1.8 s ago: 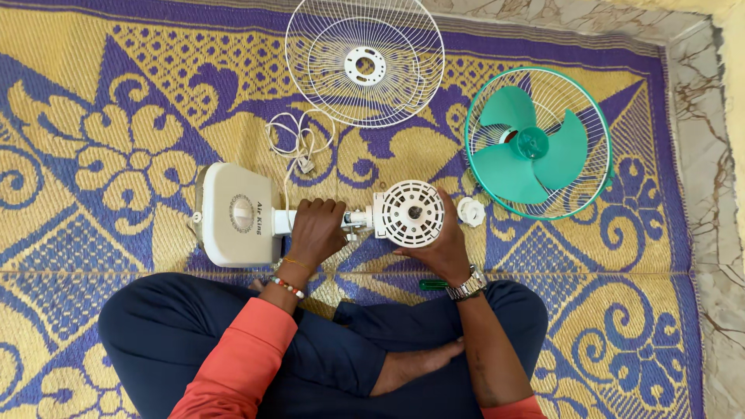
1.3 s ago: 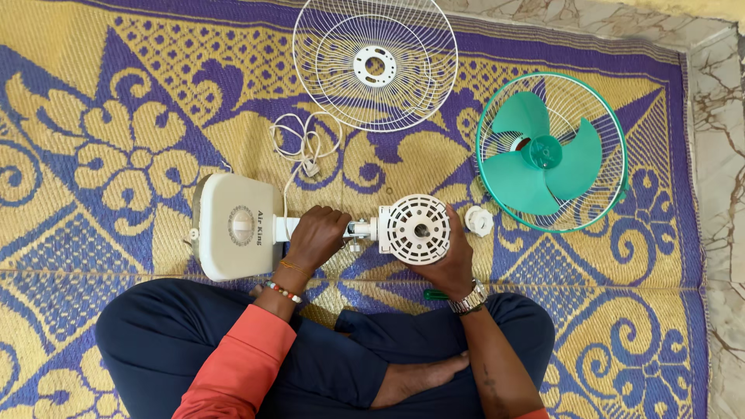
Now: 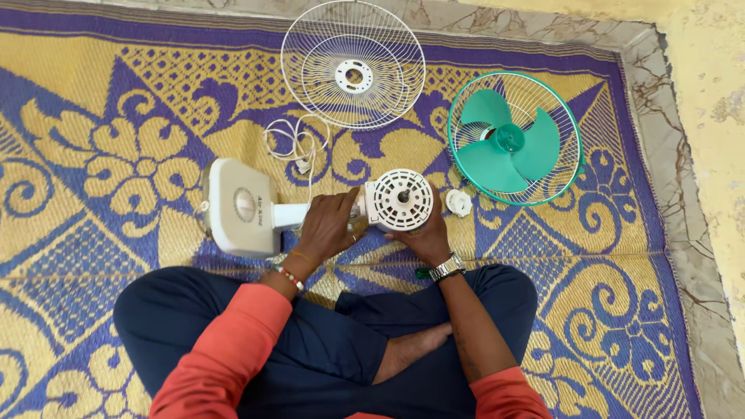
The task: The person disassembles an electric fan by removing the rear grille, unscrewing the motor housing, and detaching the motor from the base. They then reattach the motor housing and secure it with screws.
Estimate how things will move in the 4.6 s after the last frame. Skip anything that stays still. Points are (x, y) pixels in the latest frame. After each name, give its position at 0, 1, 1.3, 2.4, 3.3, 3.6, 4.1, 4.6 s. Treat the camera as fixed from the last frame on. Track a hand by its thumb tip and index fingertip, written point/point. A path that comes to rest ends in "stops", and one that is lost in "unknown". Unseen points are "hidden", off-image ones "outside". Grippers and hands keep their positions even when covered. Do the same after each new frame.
green-handled screwdriver: (424, 274) (424, 274) (424, 274) (424, 274) (422, 273) (425, 250) (460, 200) (436, 194)
left hand: (364, 231)/(356, 187) (370, 243)/(360, 180) (370, 229)/(367, 181) (368, 227)/(362, 189) (380, 236)/(364, 182) (386, 233)/(365, 178) stops
right hand: (386, 237)/(430, 182) (414, 220)/(430, 181) (394, 225)/(412, 181) outside (427, 271)/(428, 265) (421, 254)/(420, 245) (466, 198)/(485, 177) (425, 200)/(449, 180)

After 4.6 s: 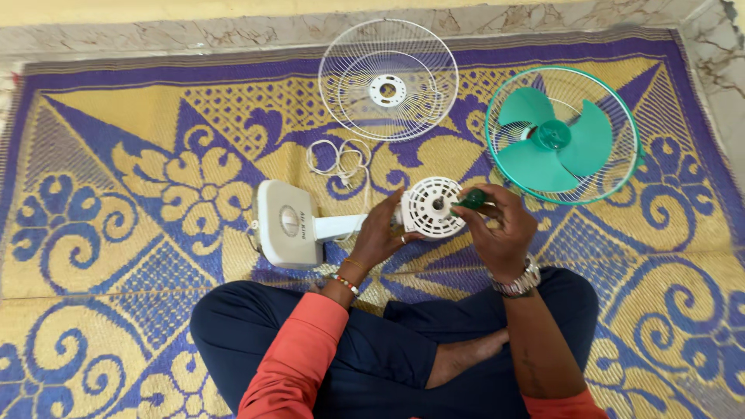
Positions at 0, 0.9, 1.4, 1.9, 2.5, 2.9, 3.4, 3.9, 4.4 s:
green-handled screwdriver: (467, 201) (459, 204) (454, 208) (450, 209) (456, 206) (448, 213) (448, 211) (473, 193) (472, 189)
right hand: (458, 207)/(481, 186) (444, 211)/(472, 191) (440, 213)/(464, 191) (435, 211)/(448, 196) (448, 210)/(452, 194) (449, 217)/(450, 200) (444, 215)/(453, 201) (483, 189)/(486, 171) (472, 196)/(477, 173)

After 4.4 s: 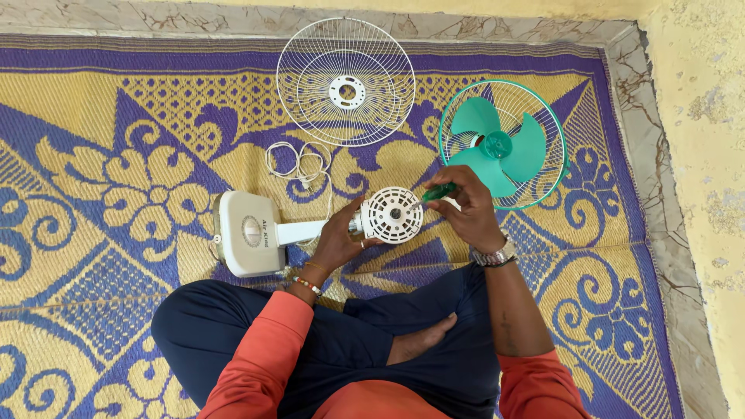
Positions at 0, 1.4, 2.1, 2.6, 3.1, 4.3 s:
green-handled screwdriver: (431, 196) (421, 200) (425, 209) (408, 190) (408, 188) (401, 194)
right hand: (431, 202)/(435, 181) (425, 200)/(417, 186) (427, 201)/(430, 190) (412, 176)/(417, 160) (413, 176)/(420, 159) (407, 180)/(408, 166)

